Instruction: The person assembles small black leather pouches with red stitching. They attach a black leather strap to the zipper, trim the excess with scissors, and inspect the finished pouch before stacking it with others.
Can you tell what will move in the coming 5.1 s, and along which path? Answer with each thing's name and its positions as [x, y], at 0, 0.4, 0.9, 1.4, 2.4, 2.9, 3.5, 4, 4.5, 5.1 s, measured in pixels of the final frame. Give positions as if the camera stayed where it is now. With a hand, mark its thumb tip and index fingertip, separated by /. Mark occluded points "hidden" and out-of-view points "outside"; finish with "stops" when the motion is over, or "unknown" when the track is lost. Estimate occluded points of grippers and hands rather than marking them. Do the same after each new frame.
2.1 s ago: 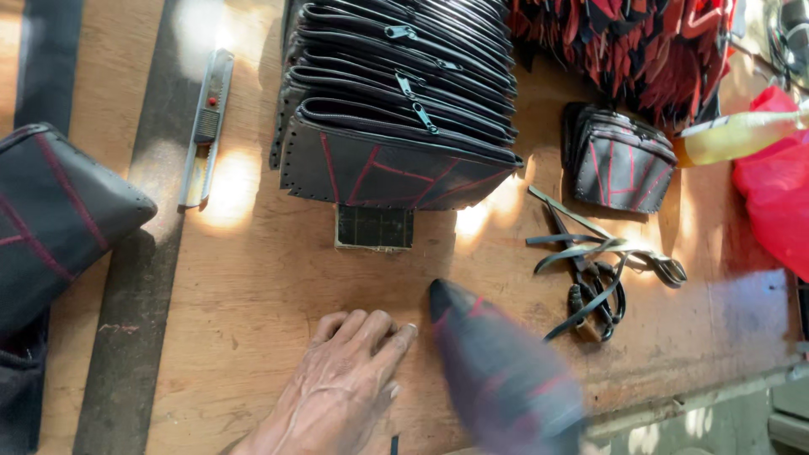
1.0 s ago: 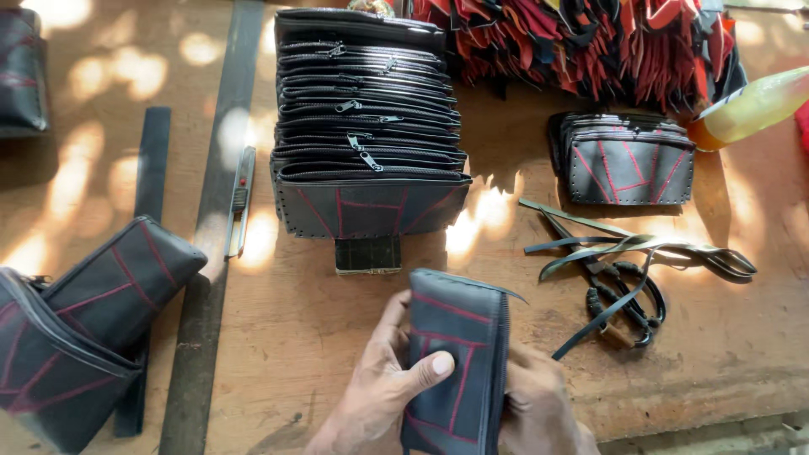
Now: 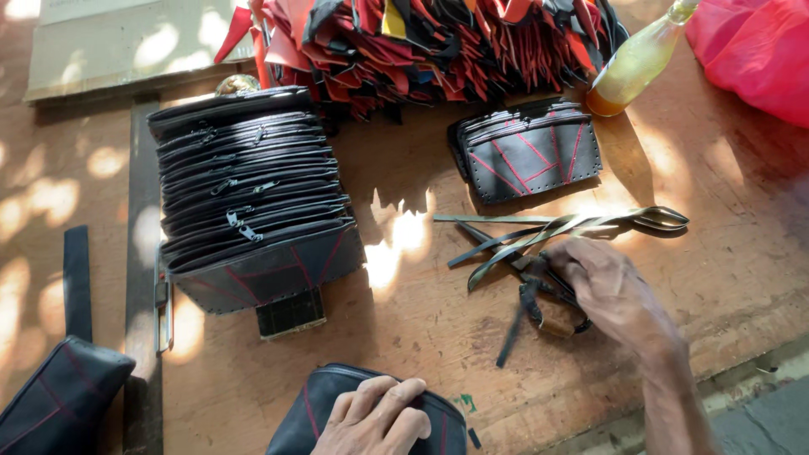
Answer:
black leather pouch with red stitching: [367, 407] [344, 398] [344, 398] [363, 357] [382, 381] [376, 384] [369, 388] [369, 382] [400, 432] [372, 395]
black-handled scissors: [533, 272] [533, 254] [562, 331] [534, 372] [461, 427] [458, 424] [461, 422] [565, 345] [558, 328] [558, 328]
left hand: [415, 432]/[416, 428] [501, 392]/[516, 351] [461, 349]/[476, 312] [357, 409]/[320, 335] [341, 445]/[351, 391] outside/[348, 399] outside/[338, 389] [308, 426]/[328, 383] outside/[373, 440] [365, 428]/[346, 389]
right hand: [569, 269]/[554, 254] [552, 292]/[561, 257] [612, 379]/[603, 342] [526, 428]/[535, 392] outside/[458, 438] outside/[462, 438] outside/[472, 436] [601, 381]/[603, 352] outside/[459, 367] [391, 434]/[383, 375]

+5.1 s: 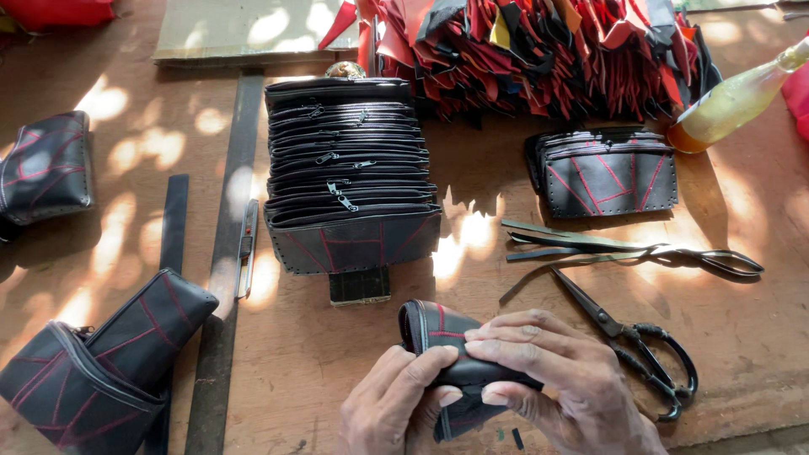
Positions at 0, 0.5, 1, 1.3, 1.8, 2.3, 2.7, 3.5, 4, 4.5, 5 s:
black leather pouch with red stitching: [461, 364] [459, 386] [412, 394] [434, 411] [435, 364] [411, 368] [446, 385] [455, 414] [424, 375] [400, 373] [408, 363]
left hand: [459, 390]/[444, 353] outside/[475, 409] outside/[397, 371] outside/[427, 374] [449, 409]/[452, 365] [408, 406]/[342, 306] [429, 426]/[402, 357] [458, 439]/[435, 367] [444, 431]/[426, 379] [408, 433]/[396, 386] [439, 421]/[421, 379]
right hand: [488, 397]/[483, 345] outside/[475, 375] [447, 437]/[450, 416] outside/[470, 370] [462, 413]/[461, 374] [481, 439]/[479, 384] [464, 442]/[470, 355] outside/[457, 384] [458, 420]/[444, 376] [425, 436]/[410, 382] [427, 419]/[423, 376]

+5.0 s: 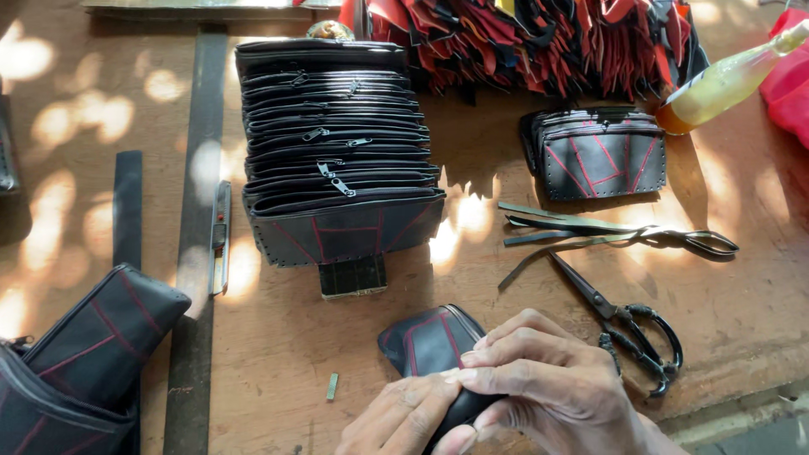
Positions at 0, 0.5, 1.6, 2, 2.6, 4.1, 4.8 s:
black leather pouch with red stitching: [440, 364] [410, 340] [469, 385] [454, 360] [440, 384] [413, 342] [413, 375]
left hand: [475, 423]/[451, 379] [402, 385]/[396, 358] outside/[442, 361] [456, 414]/[439, 371] [482, 435]/[446, 296] [494, 403]/[482, 359] [387, 390]/[306, 288]
right hand: [471, 426]/[465, 381] [423, 400]/[431, 326] outside/[484, 350] [496, 422]/[474, 358] [518, 425]/[486, 370] [479, 368]/[478, 364] [452, 383]/[466, 355]

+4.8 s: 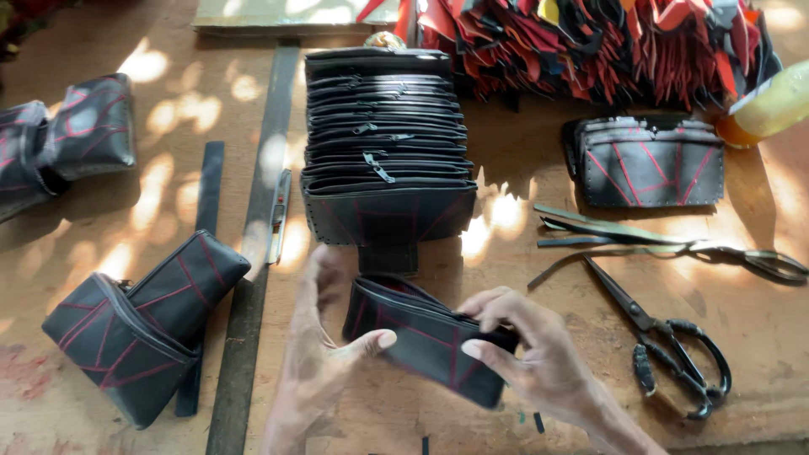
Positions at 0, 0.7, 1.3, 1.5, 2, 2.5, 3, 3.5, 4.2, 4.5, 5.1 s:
black leather pouch with red stitching: [427, 339] [468, 383] [480, 357] [473, 361] [439, 379] [440, 403] [406, 368] [435, 360] [455, 347] [474, 350] [499, 358]
left hand: [401, 345]/[341, 249] [476, 418]/[466, 322] [501, 385]/[495, 348] [494, 387]/[486, 336] [441, 446]/[407, 410] [420, 443]/[413, 366] [402, 393]/[406, 365] [370, 371]/[377, 330] [424, 352]/[429, 319] [458, 347]/[450, 318] [488, 350]/[476, 328]
right hand: [465, 355]/[479, 330] [497, 428]/[504, 331] [516, 381]/[508, 353] [497, 380]/[483, 348] outside/[424, 308] outside/[431, 360] [410, 378]/[409, 345] [479, 395]/[457, 323] [485, 371]/[479, 283] [501, 360]/[486, 326] [514, 354]/[497, 329]

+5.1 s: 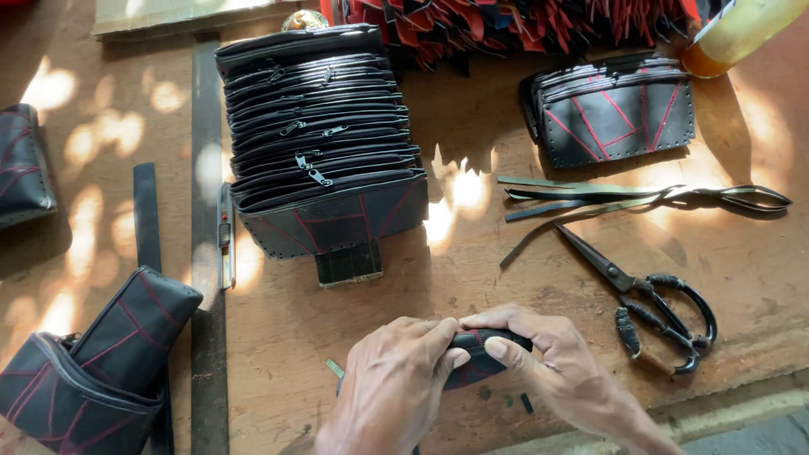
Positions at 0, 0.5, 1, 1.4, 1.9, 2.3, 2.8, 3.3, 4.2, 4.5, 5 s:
black leather pouch with red stitching: [474, 356] [442, 385] [477, 389] [470, 401] [421, 359] [428, 361] [499, 349] [426, 304] [279, 384] [319, 369] [312, 389]
pair of nested black pouches with red stitching: [91, 373] [91, 373] [91, 373] [91, 373] [91, 373] [91, 373] [91, 373] [91, 373] [91, 373] [91, 373] [63, 423]
left hand: [460, 352]/[446, 328] [399, 374]/[375, 299] [416, 416]/[419, 364] [435, 450]/[443, 373] [400, 376]/[403, 327] [410, 360]/[415, 338] [463, 361]/[452, 330] [399, 345]/[388, 301] [212, 384]/[234, 342] [16, 409]/outside outside
right hand: [488, 351]/[470, 323] [426, 433]/[444, 308] [467, 395]/[438, 311] [480, 441]/[433, 344] [430, 395]/[411, 320] [426, 380]/[425, 331] [507, 354]/[492, 317] [562, 281]/[547, 257] outside/[269, 374] [347, 418]/[336, 324] [345, 333]/[348, 253]

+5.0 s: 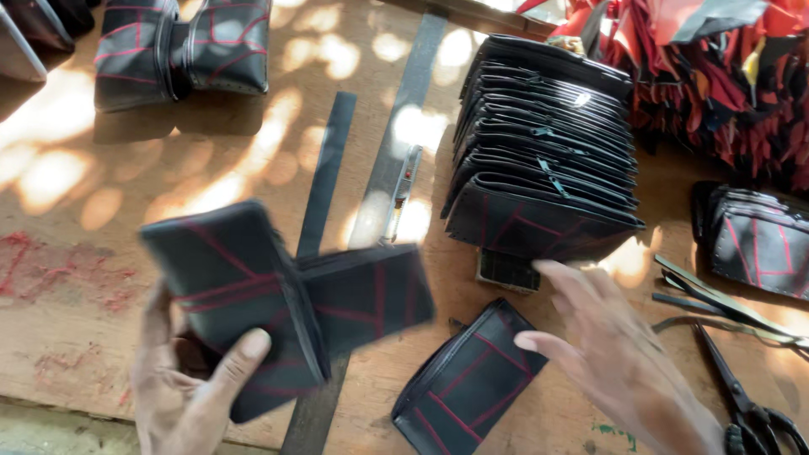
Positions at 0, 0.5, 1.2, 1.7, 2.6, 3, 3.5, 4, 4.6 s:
black leather pouch with red stitching: [470, 379] [477, 357] [472, 359] [460, 329] [253, 186] stops
pair of nested black pouches with red stitching: [272, 307] [325, 347] [327, 376] [309, 351] [149, 236] [179, 244] [179, 244] hidden hidden
flat black leather zipper pouch: [559, 59] [559, 59] [559, 59] [559, 59] [559, 59] [559, 59] [559, 59] [547, 62] [587, 52]
left hand: [258, 334]/[187, 262] [288, 361]/[250, 280] [291, 407]/[278, 315] [276, 362]/[244, 297] [235, 274]/[79, 208] [431, 281]/[411, 212] [635, 162]/[625, 112] [626, 113]/[603, 74] [631, 143]/[627, 74]
right hand: [536, 343]/[554, 272] [511, 399]/[521, 347] [517, 370]/[506, 316] [492, 356]/[489, 294] [259, 248]/[260, 161] [441, 284]/[420, 214] [717, 149]/[709, 120] [643, 81]/[649, 42] [698, 33]/outside

